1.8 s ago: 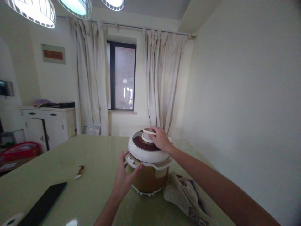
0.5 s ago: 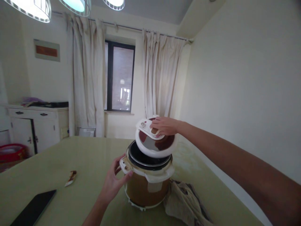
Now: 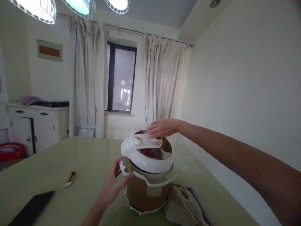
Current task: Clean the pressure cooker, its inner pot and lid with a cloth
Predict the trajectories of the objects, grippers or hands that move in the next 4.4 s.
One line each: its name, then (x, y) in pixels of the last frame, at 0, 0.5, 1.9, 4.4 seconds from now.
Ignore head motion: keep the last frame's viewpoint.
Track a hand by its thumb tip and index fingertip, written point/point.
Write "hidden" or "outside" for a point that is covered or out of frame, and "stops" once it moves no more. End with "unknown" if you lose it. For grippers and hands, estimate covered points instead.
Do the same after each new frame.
left hand: (131, 172)/(125, 159) (130, 172)/(122, 152) (133, 155)/(128, 145) (141, 174)/(129, 147)
right hand: (155, 137)/(150, 142) (152, 139)/(150, 146) (156, 144)/(148, 138) (138, 146)/(149, 138)

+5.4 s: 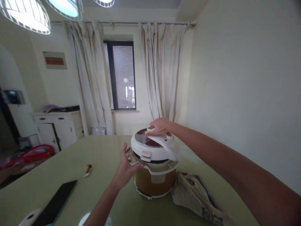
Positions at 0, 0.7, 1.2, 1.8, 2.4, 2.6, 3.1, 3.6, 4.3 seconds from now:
white and maroon pressure cooker lid: (154, 144) hidden hidden (157, 137) (158, 141) (157, 150) (153, 147) stops
left hand: (142, 161)/(124, 141) (140, 162)/(121, 145) (137, 160)/(128, 146) (134, 162)/(126, 144) (139, 161)/(129, 144) (139, 165)/(127, 144) (138, 163)/(131, 145) (139, 161)/(130, 142) (138, 158)/(132, 142)

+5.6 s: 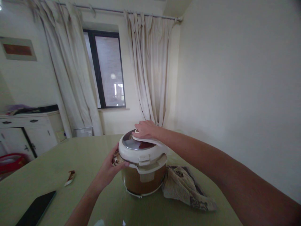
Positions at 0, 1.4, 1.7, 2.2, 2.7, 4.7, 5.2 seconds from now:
left hand: (128, 161)/(120, 143) (127, 162)/(116, 142) (127, 162)/(117, 142) (128, 165)/(120, 142) (132, 167)/(122, 145) (119, 145)/(119, 144) (120, 140)/(121, 140)

